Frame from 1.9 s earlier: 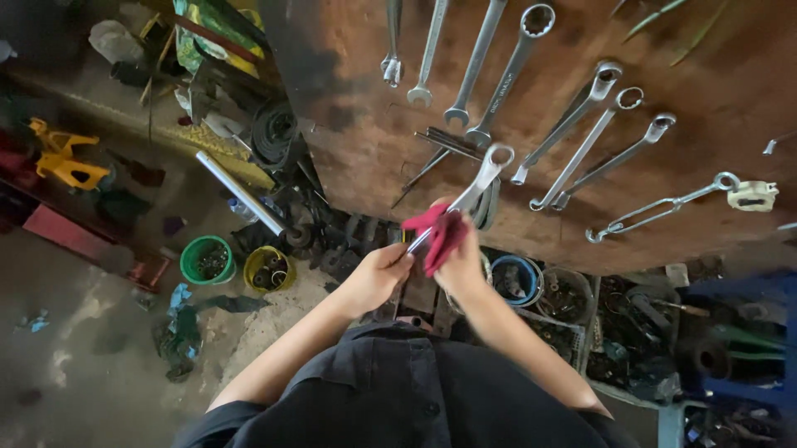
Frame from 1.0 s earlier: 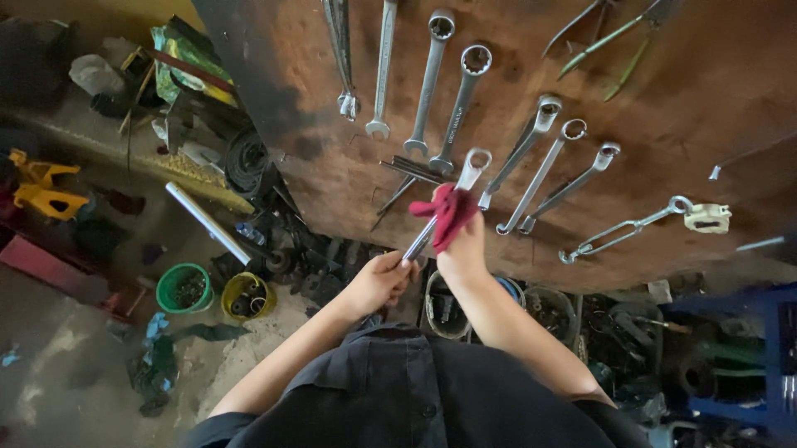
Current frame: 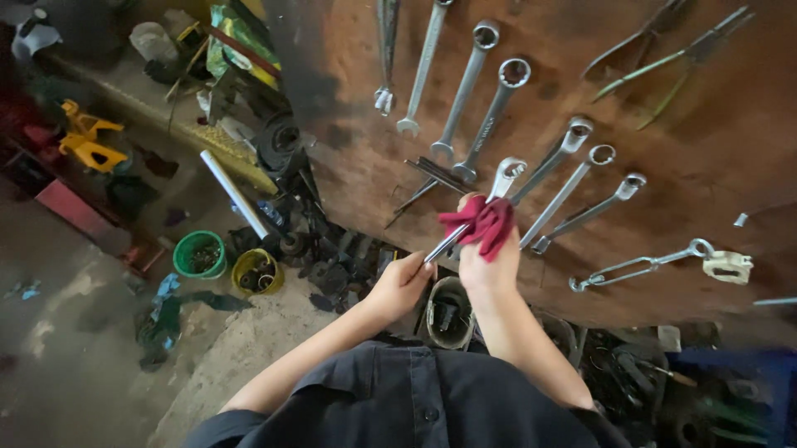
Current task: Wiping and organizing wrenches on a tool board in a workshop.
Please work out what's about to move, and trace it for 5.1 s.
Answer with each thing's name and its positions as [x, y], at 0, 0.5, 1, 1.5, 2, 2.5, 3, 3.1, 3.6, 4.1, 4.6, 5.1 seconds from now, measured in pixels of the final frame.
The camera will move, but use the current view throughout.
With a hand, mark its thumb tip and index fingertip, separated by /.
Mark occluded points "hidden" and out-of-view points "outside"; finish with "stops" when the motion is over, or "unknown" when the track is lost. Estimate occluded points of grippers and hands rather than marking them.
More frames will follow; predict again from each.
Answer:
red cloth: [483, 224] [397, 245] [408, 260] [386, 273] [388, 285] [384, 290] [401, 285] [404, 286] [377, 297] [383, 283] [354, 289] [382, 287]
silver double ring wrench: [463, 229] [413, 214] [439, 226] [442, 209] [364, 217] [312, 224] [303, 233] [297, 232] [281, 217] [278, 214] [287, 217] [291, 208]
left hand: [432, 264]/[431, 276] [392, 268]/[396, 278] [386, 287]/[397, 285] [386, 277]/[399, 271] [360, 232]/[376, 214] [292, 215]/[317, 224] [254, 210]/[281, 226] [248, 211]/[276, 226] [234, 190]/[265, 212] [226, 178]/[253, 197] [244, 203]/[277, 218] [254, 174]/[273, 196]
right hand: [500, 204]/[482, 201] [379, 253]/[390, 223] [399, 252]/[408, 238] [381, 269]/[389, 249] [379, 283]/[378, 269] [393, 287]/[382, 270] [395, 272]/[394, 264] [399, 275]/[394, 266] [361, 291]/[369, 293] [386, 271]/[376, 261] [344, 280]/[352, 283] [373, 272]/[371, 271]

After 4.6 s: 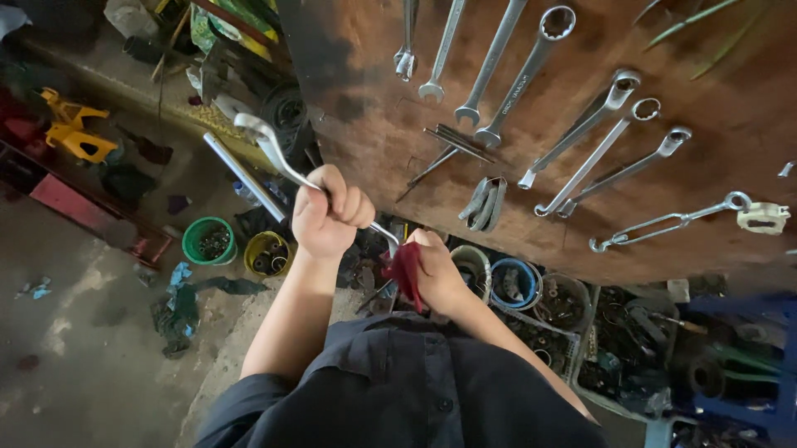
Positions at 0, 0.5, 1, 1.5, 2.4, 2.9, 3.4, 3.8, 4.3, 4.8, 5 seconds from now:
red cloth: [405, 270] [438, 266] [452, 259] [497, 257] [541, 255] [538, 270] [582, 268] [555, 262] [601, 252] [578, 285] [566, 289]
silver double ring wrench: [336, 203] [342, 193] [375, 187] [427, 181] [496, 193] [545, 202] [563, 201] [592, 213] [622, 234] [587, 222] [602, 213]
left hand: [303, 193]/[332, 206] [289, 160]/[312, 182] [320, 179]/[353, 194] [349, 150]/[372, 171] [403, 160]/[432, 180] [463, 179]/[485, 204] [452, 167]/[484, 190] [552, 208]/[554, 223] [619, 247]/[622, 241] [546, 261]/[543, 255] [561, 260]/[555, 257]
right hand: [394, 262]/[401, 264] [428, 251]/[424, 250] [448, 248]/[445, 251] [489, 246]/[487, 246] [545, 240]/[533, 239] [546, 258]/[539, 255] [580, 249]/[574, 256] [562, 243]/[551, 247] [617, 241]/[608, 236] [595, 288]/[568, 269] [580, 280]/[558, 271]

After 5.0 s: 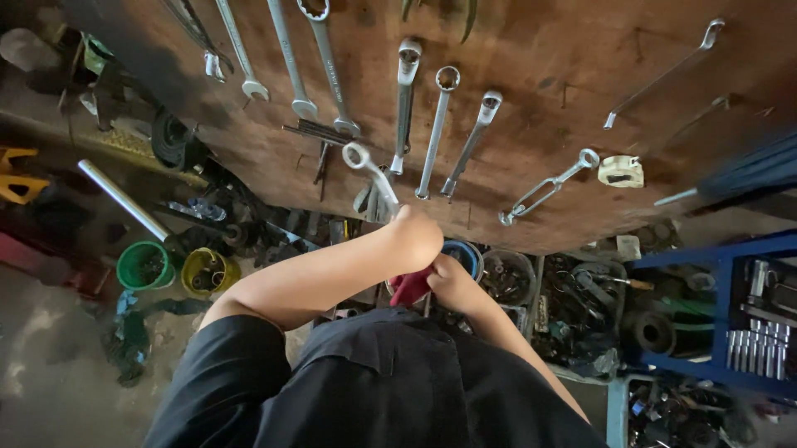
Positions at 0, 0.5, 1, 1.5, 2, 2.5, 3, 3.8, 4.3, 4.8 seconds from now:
red cloth: [412, 286] [455, 281] [460, 284] [461, 273] [450, 234] [429, 210] [438, 177] [461, 244] [463, 250] [442, 233]
silver double ring wrench: [397, 212] [463, 221] [474, 217] [479, 205] [462, 164] [442, 142] [442, 129] stops
silver double ring wrench: [435, 137] [435, 137] [430, 135] [426, 146] [420, 183] [408, 195] [406, 199] [430, 151] [430, 148] [444, 139]
left hand: [421, 254]/[417, 251] [439, 190]/[439, 187] [438, 131]/[423, 121] [433, 142]/[425, 141] [431, 177]/[430, 172] [416, 187]/[419, 181] [416, 192]/[418, 189] [440, 144]/[434, 143] [439, 137]/[428, 136] [421, 185]/[414, 179]
right hand: [426, 275]/[402, 269] [463, 278]/[447, 266] [469, 283]/[454, 273] [470, 272]/[458, 265] [459, 230]/[447, 221] [434, 208]/[421, 197] [442, 184]/[435, 176] [477, 247]/[467, 238] [477, 254]/[471, 242] [444, 239]/[440, 222]

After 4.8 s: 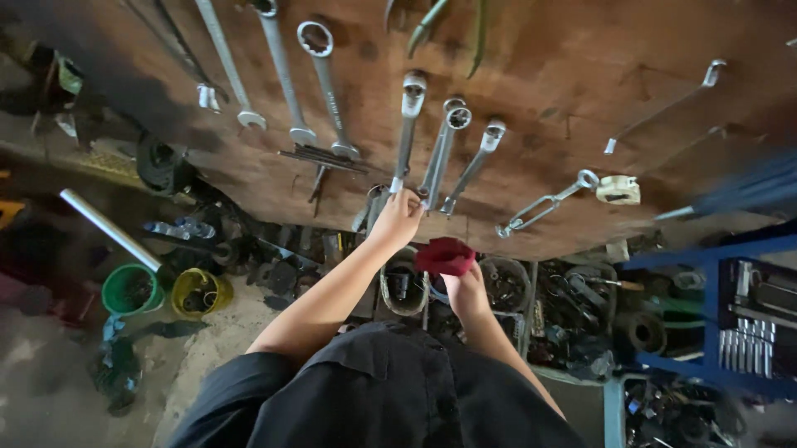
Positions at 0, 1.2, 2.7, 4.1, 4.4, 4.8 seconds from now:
red cloth: [445, 256] [439, 194] [286, 282] [269, 289] [266, 281] [250, 293]
large offset ring wrench: [406, 138] [401, 179] [123, 320] [91, 322] [114, 336] [63, 335]
left hand: [422, 207]/[414, 200] [405, 182]/[400, 176] [192, 316]/[217, 297] [159, 326]/[190, 309] [178, 328]/[197, 306] [151, 333]/[183, 310]
right hand: [448, 263]/[443, 245] [451, 200]/[441, 174] [282, 273]/[282, 272] [272, 270]/[278, 279] [274, 257]/[253, 262] [251, 275]/[259, 273]

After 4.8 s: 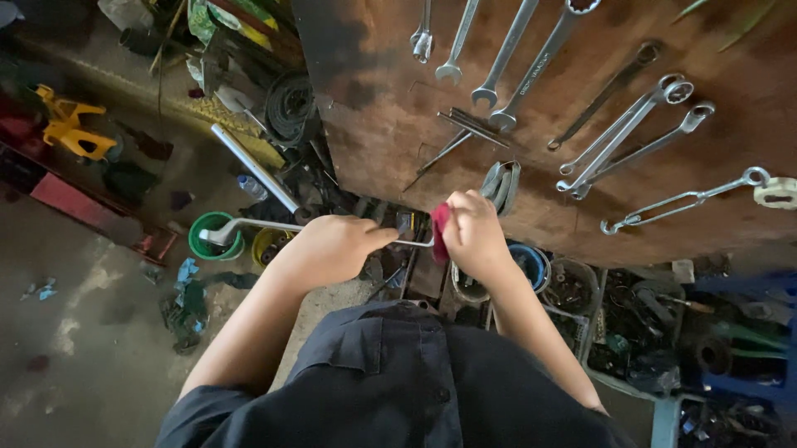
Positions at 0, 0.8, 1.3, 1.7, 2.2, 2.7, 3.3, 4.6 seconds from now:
red cloth: [441, 231] [448, 231] [455, 221] [438, 232] [452, 236] [444, 252] [467, 251] [527, 224]
large offset ring wrench: [326, 233] [338, 234] [363, 239] [337, 241] [361, 254] [352, 258] [378, 249] [440, 240]
left hand: [366, 252]/[394, 235] [376, 250]/[401, 234] [391, 248]/[402, 233] [374, 253]/[397, 240] [389, 258]/[400, 245] [385, 268]/[403, 256] [414, 262]/[432, 251] [473, 253]/[494, 236]
right hand: [447, 213]/[450, 214] [457, 212]/[458, 223] [462, 199]/[448, 204] [442, 218]/[450, 228] [456, 215]/[440, 217] [448, 234]/[450, 246] [473, 234]/[479, 244] [525, 216]/[522, 225]

